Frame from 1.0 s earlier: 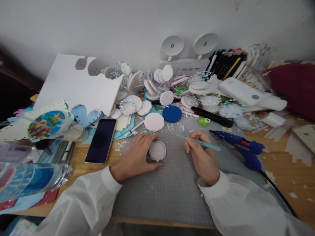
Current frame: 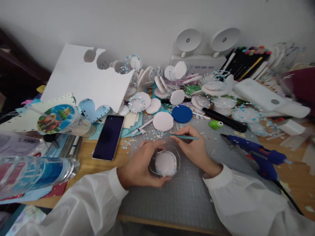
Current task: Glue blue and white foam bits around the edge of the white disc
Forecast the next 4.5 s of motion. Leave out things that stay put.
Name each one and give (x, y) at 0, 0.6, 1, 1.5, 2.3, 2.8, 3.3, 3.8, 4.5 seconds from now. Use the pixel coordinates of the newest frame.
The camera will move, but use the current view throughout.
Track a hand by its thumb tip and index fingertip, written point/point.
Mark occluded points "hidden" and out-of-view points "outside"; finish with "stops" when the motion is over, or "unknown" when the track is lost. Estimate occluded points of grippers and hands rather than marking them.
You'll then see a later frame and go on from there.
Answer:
teal tweezers: (183, 136) (185, 137) (183, 140) (183, 138) (181, 140) (185, 140) (179, 145) (180, 141) (178, 144)
small blue foam bit: hidden hidden hidden hidden hidden (162, 140) (160, 149) (160, 143) (159, 147)
left hand: (166, 178)/(167, 144) (163, 175)/(167, 144) (166, 179)/(171, 149) (168, 176)/(172, 147) (148, 138)/(151, 146) (152, 142)/(154, 139) (160, 154)/(165, 145) (158, 148)/(157, 148) (161, 151)/(158, 152)
right hand: (172, 136)/(177, 136) (174, 136)/(179, 136) (173, 138)/(177, 139) (174, 137)/(178, 138) (173, 137)/(177, 138) (176, 140)/(183, 140) (174, 145)/(181, 144) (175, 142)/(182, 141) (174, 145)/(181, 144)

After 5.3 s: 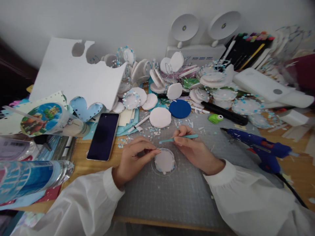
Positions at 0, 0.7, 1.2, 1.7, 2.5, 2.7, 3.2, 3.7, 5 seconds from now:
teal tweezers: (180, 138) (219, 152) outside (186, 223) outside outside outside (149, 232) (156, 196)
blue hot glue gun: (262, 146) (262, 146) (262, 146) (262, 146) (262, 146) (262, 146) (262, 146) (262, 146) (208, 149)
small blue foam bit: (160, 142) hidden hidden (175, 198) outside outside (194, 231) (155, 174) (166, 163)
left hand: (160, 152)/(158, 151) (145, 139)/(145, 140) (153, 177)/(157, 179) (191, 219)/outside outside outside outside (159, 197)/(148, 215) (165, 177)/(149, 187)
right hand: (176, 139)/(184, 138) (210, 151)/(219, 151) unknown

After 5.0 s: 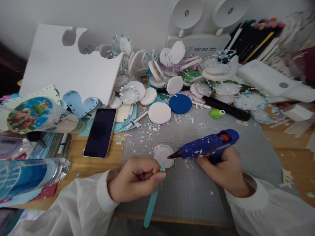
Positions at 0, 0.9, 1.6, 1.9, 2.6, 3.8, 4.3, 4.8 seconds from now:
teal tweezers: (155, 195) (155, 195) (152, 188) (153, 190) (163, 198) (231, 194) (225, 195) (222, 187)
blue hot glue gun: (209, 146) (209, 147) (270, 147) stops
small blue foam bit: (165, 161) (164, 162) hidden hidden hidden (178, 173) (176, 170) (175, 168)
left hand: (164, 175)/(147, 186) (164, 176)/(148, 187) (156, 158)/(153, 175) (156, 158)/(153, 174) (159, 160)/(146, 176) (169, 184)/(159, 139) (168, 181)/(157, 139) (168, 180)/(155, 138)
right hand: (200, 151)/(209, 161) (199, 151)/(207, 158) (253, 151)/(261, 150) (272, 158)/outside (154, 186)/(153, 188) (210, 181)/(229, 194) (200, 182)/(222, 196) (204, 177)/(218, 186)

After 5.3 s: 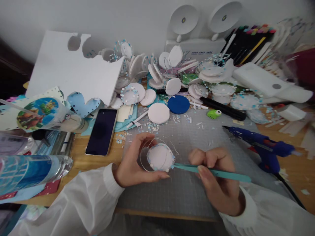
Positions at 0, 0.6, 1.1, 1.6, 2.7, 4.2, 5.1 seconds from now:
white foam disc with wire loops and blue bits: (160, 158) (160, 158) (160, 158) (161, 157) (161, 156) (162, 155) (166, 149)
teal tweezers: (213, 172) (210, 171) (210, 168) (208, 169) (203, 166) (197, 138) (184, 122)
left hand: (167, 178)/(155, 136) (166, 177)/(154, 137) (166, 176)/(154, 136) (166, 172)/(156, 137) (165, 169)/(159, 139) (163, 168)/(159, 137) (155, 130)/(159, 122)
right hand: (200, 164)/(208, 169) (197, 165)/(205, 169) (200, 162)/(207, 166) (196, 163)/(203, 169) (192, 159)/(199, 165) (186, 136)/(190, 137) (173, 120)/(175, 121)

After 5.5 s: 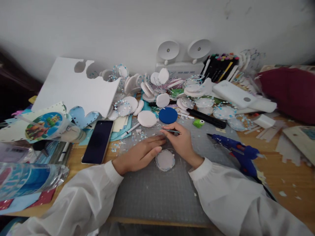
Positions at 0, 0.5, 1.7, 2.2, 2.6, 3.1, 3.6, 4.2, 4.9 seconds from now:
white foam disc with wire loops and blue bits: (165, 160) (166, 161) (154, 163) (155, 166) (157, 171) stops
teal tweezers: (171, 131) (171, 131) (190, 136) (185, 139) (180, 141) (181, 138) (175, 143) stops
left hand: (160, 149)/(169, 142) (159, 177)/(166, 176) (156, 178)/(157, 151) (155, 182)/(160, 147) (155, 188)/(163, 151) (139, 164)/(153, 145) (150, 146)/(153, 143) (152, 146)/(152, 153) (151, 149)/(150, 144)
right hand: (163, 130)/(164, 130) (165, 130)/(167, 131) (181, 135)/(185, 134) (176, 139)/(179, 139) (172, 141)/(174, 141) (173, 137)/(177, 140) (171, 142)/(175, 144) (169, 143)/(174, 145) (171, 141)/(176, 144)

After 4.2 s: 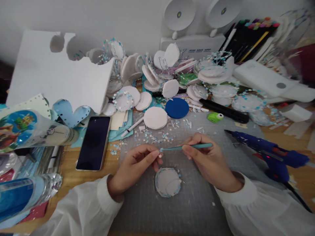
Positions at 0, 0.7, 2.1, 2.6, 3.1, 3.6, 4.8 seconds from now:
teal tweezers: (188, 147) (191, 146) (186, 149) (211, 135) (193, 148) (187, 155) (197, 155)
small blue foam bit: (161, 150) (163, 146) (161, 150) (160, 152) (160, 155) (159, 158) (162, 151)
left hand: (161, 152)/(161, 160) (160, 155)/(159, 148) (158, 154)/(159, 153) (154, 149)/(156, 148) (148, 149)/(152, 151) (156, 158)/(158, 159) (157, 162)/(163, 165)
right hand: (183, 147)/(189, 148) (186, 145)/(192, 147) (184, 146)/(190, 148) (211, 131)/(216, 136) (194, 147)/(199, 147) (183, 154)/(189, 156) (189, 155)/(198, 159)

